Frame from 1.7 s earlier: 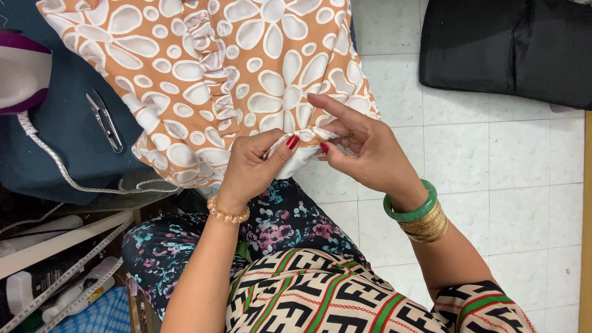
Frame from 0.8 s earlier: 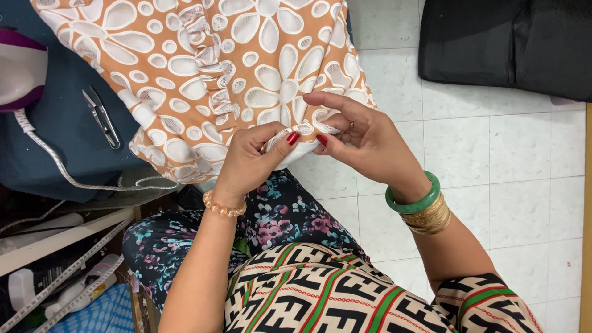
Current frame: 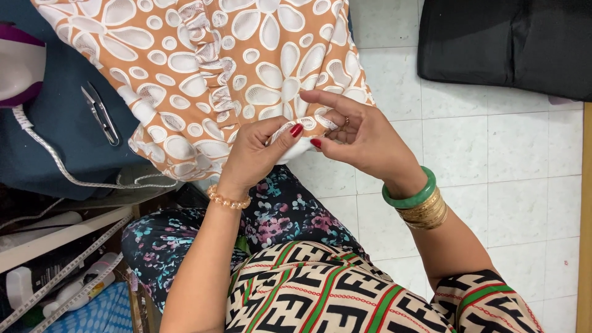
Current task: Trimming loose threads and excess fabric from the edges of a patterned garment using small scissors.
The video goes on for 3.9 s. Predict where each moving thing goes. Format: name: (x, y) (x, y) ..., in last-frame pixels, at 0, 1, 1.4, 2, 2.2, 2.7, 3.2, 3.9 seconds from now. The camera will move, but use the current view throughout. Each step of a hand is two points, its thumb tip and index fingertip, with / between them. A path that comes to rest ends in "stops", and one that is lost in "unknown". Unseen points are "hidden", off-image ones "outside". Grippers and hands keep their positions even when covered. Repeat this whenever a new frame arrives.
left hand: (299, 128)/(301, 140) (299, 126)/(305, 132) (300, 125)/(308, 130) (302, 130)/(310, 130) (307, 131)/(317, 128) (304, 131)/(311, 124) (296, 126)/(297, 119) (294, 116)/(301, 118)
right hand: (312, 145)/(305, 96) (324, 137)/(317, 132) (320, 137)/(317, 139) (333, 144)/(333, 135) (320, 141)/(326, 124) (321, 139)/(320, 125) (322, 141)/(322, 131) (318, 133)/(313, 122)

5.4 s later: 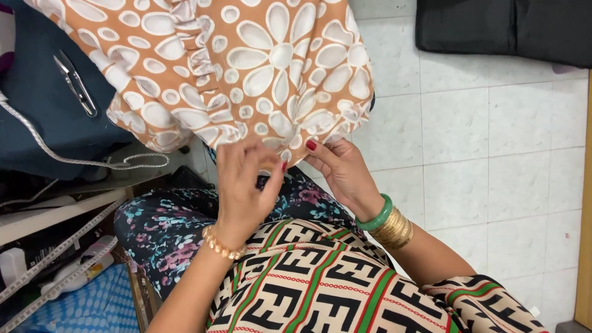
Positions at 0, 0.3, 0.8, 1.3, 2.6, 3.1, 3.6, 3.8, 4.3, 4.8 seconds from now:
orange garment with white floral pattern: (215, 61) (215, 58) (214, 60) (211, 60) (212, 60) (208, 57) (206, 49) (206, 50) (209, 49) (211, 52)
left hand: (280, 162)/(277, 161) (305, 147)/(297, 131) (292, 149)/(291, 137) (290, 150)/(294, 148) (293, 156)/(308, 158) (298, 142)/(295, 132) (304, 141)/(303, 134) (298, 149)/(299, 156) (287, 144)/(287, 166) (280, 137)/(282, 142)
right hand: (308, 142)/(304, 131) (313, 143)/(307, 130) (316, 147)/(308, 133) (314, 148)/(310, 138) (286, 142)/(285, 126) (334, 143)/(324, 130) (322, 132)/(319, 126) (328, 129)/(322, 128) (312, 123)/(299, 131) (346, 123)/(337, 126)

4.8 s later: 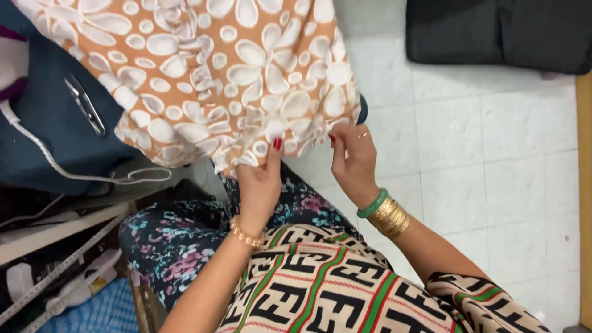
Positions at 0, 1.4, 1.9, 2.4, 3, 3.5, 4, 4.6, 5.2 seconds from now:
orange garment with white floral pattern: (214, 72) (211, 75) (216, 75) (217, 71) (202, 45) stops
left hand: (278, 148)/(280, 153) (283, 146)/(281, 143) (279, 162)/(281, 168) (286, 164)/(291, 175) (263, 116)/(271, 111) (265, 105)/(269, 109) (269, 104)/(271, 112) (275, 104)/(276, 113) (267, 98)/(276, 108)
right hand: (339, 134)/(331, 137) (325, 147)/(320, 148) (322, 161)/(311, 166) (334, 132)/(322, 127) (332, 92)/(320, 93) (277, 110)/(270, 75) (295, 108)/(271, 82) (304, 107)/(280, 76) (310, 112)/(304, 103)

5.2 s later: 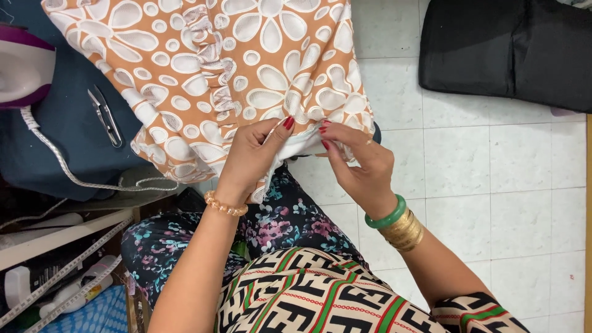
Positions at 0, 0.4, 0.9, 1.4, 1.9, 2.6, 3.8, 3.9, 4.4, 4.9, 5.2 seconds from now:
orange garment with white floral pattern: (226, 72) (225, 73) (225, 73) (224, 74) (224, 75) (223, 76) (227, 81) (230, 72) (243, 82) stops
left hand: (285, 122)/(292, 132) (288, 123)/(295, 132) (286, 122)/(295, 129) (296, 126)/(302, 133) (273, 120)/(282, 121) (300, 124)/(311, 129) (295, 127)/(302, 126) (294, 126)/(296, 123) (324, 225)/(330, 214) (345, 148)/(339, 140) (325, 171)/(321, 160)
right hand: (329, 142)/(324, 134) (316, 137)/(311, 131) (329, 144)/(330, 132) (330, 141)/(325, 139) (347, 140)/(331, 146) (338, 151)/(348, 139) (349, 150)/(334, 147) (376, 142)/(362, 137) (347, 148)/(340, 135) (349, 154)/(343, 156) (366, 169)/(364, 156)

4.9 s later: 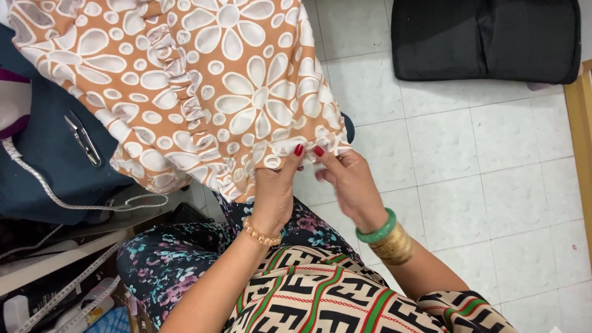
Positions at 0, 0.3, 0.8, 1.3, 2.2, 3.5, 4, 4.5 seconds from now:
left hand: (305, 137)/(302, 132) (293, 163)/(290, 154) (296, 160)/(289, 143) (300, 161)/(295, 146) (276, 158)/(282, 169) (263, 144)/(270, 145) (255, 148)/(259, 152) (248, 144)/(255, 145)
right hand: (314, 144)/(310, 147) (327, 155)/(323, 143) (312, 158)/(309, 150) (324, 154)/(317, 151) (345, 145)/(335, 144) (297, 167)/(300, 151) (306, 152)/(304, 155) (299, 163)/(322, 149)

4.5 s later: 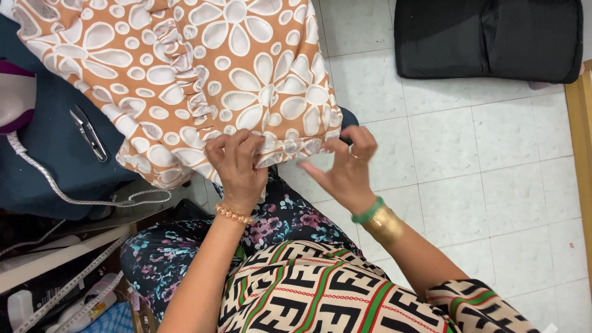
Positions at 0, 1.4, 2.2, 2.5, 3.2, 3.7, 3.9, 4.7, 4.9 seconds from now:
orange garment with white floral pattern: (205, 84) (194, 76) (195, 76) (194, 78) (193, 79) (192, 80) (194, 77) (195, 73) (195, 72)
left hand: (254, 141)/(262, 142) (277, 127)/(284, 129) (271, 122)/(281, 142) (278, 122)/(283, 147) (276, 121)/(277, 153) (268, 121)/(271, 154) (286, 128)/(287, 125) (280, 118)/(285, 130) (278, 117)/(284, 130)
right hand: (305, 160)/(328, 146) (292, 132)/(278, 90) (303, 135)/(296, 129) (295, 130)/(291, 132) (297, 139)/(290, 135) (332, 116)/(329, 114) (299, 138)/(304, 98) (301, 131)/(290, 90) (302, 138)/(287, 97)

